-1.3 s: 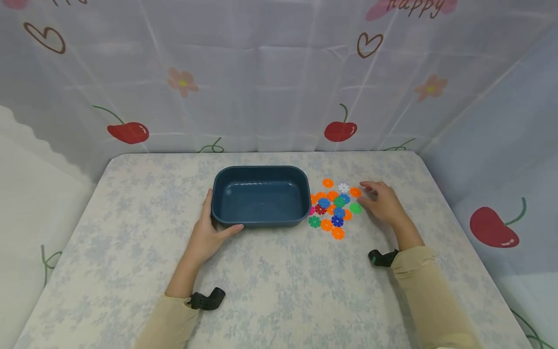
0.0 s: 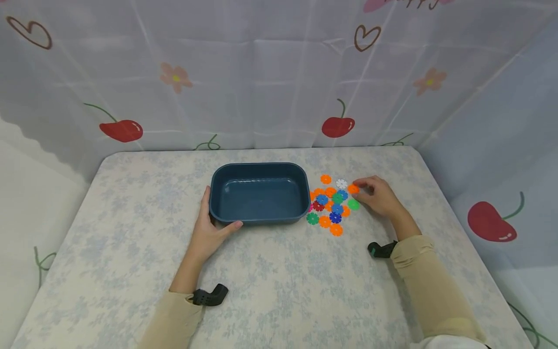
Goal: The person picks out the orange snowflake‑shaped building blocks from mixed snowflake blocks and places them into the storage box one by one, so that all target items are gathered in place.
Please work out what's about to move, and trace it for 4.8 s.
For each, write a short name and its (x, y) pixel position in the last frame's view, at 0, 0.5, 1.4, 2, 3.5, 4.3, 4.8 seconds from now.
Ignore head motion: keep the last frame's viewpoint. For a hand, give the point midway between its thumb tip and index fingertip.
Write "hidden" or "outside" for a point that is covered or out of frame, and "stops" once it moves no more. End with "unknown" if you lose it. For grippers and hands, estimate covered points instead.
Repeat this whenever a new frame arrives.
orange snowflake block: (353, 189) (352, 191) (349, 185) (329, 170) (249, 181) (240, 189) (237, 191)
right hand: (356, 190) (353, 191) (350, 185) (331, 169) (250, 179) (240, 188) (239, 190)

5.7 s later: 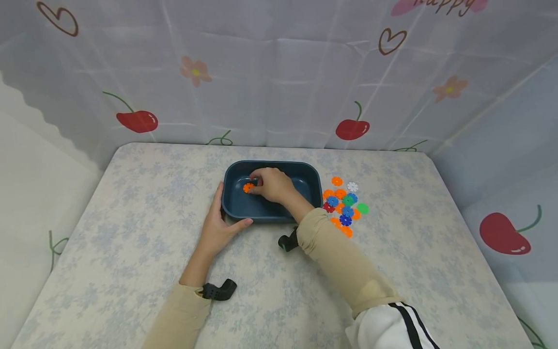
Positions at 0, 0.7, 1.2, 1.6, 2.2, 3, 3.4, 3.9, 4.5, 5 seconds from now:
orange snowflake block: (337, 181) (337, 181) (337, 181) (337, 181) (337, 180) (338, 180) (341, 180) (339, 167) (302, 163) (277, 173)
right hand: (251, 185) (302, 161) (341, 168) (340, 178) (338, 180) (340, 180) (339, 180) (336, 167) (299, 164) (275, 174)

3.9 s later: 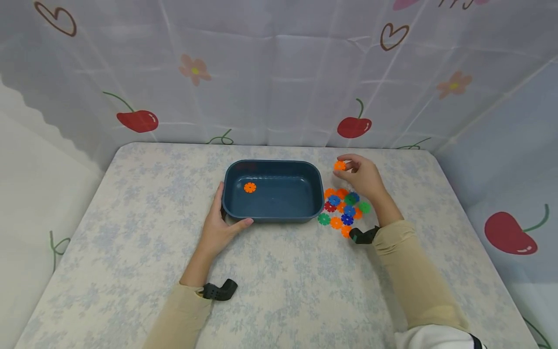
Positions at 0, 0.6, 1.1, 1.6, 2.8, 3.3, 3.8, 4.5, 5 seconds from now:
orange snowflake block: (340, 166) (302, 162) (277, 172) (266, 183) (266, 189) stops
right hand: (337, 166) (300, 163) (275, 173) (265, 183) (266, 188) (280, 172) (334, 160) (344, 192) (342, 190)

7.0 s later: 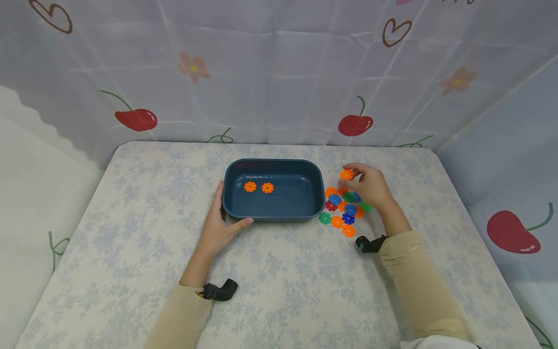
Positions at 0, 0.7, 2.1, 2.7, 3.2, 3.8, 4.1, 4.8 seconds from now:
orange snowflake block: (347, 174) (299, 172) (282, 189) stops
right hand: (343, 175) (296, 173) (279, 190) (279, 185) (312, 153) (348, 177) (337, 186) (337, 182)

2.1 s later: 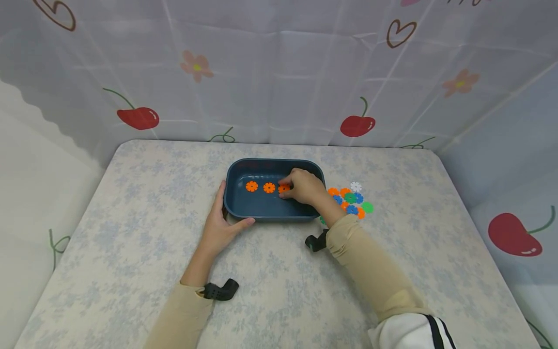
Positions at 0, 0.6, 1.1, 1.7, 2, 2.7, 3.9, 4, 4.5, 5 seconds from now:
orange snowflake block: (333, 192) (333, 192) (333, 192) (333, 192) (333, 192) (336, 189) (338, 183) (338, 183) (339, 182) (328, 162)
right hand: (280, 190) (281, 185) (315, 153) (350, 177) (339, 187) (339, 182) (339, 185) (338, 184) (339, 181) (327, 163)

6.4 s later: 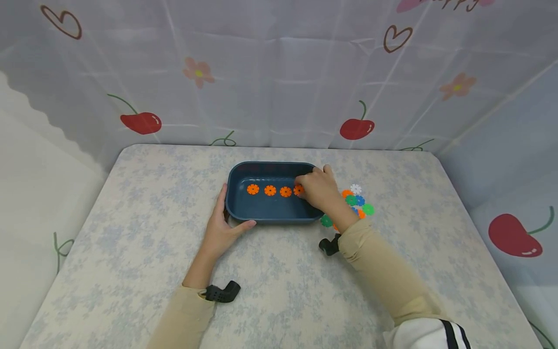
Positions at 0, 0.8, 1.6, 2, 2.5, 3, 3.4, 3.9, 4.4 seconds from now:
orange snowflake block: hidden hidden hidden (330, 195) (335, 191) (337, 189) (337, 188) (343, 175) (312, 168)
right hand: (298, 191) (303, 178) (336, 190) (328, 198) (336, 193) (338, 189) (338, 188) (342, 174) (313, 167)

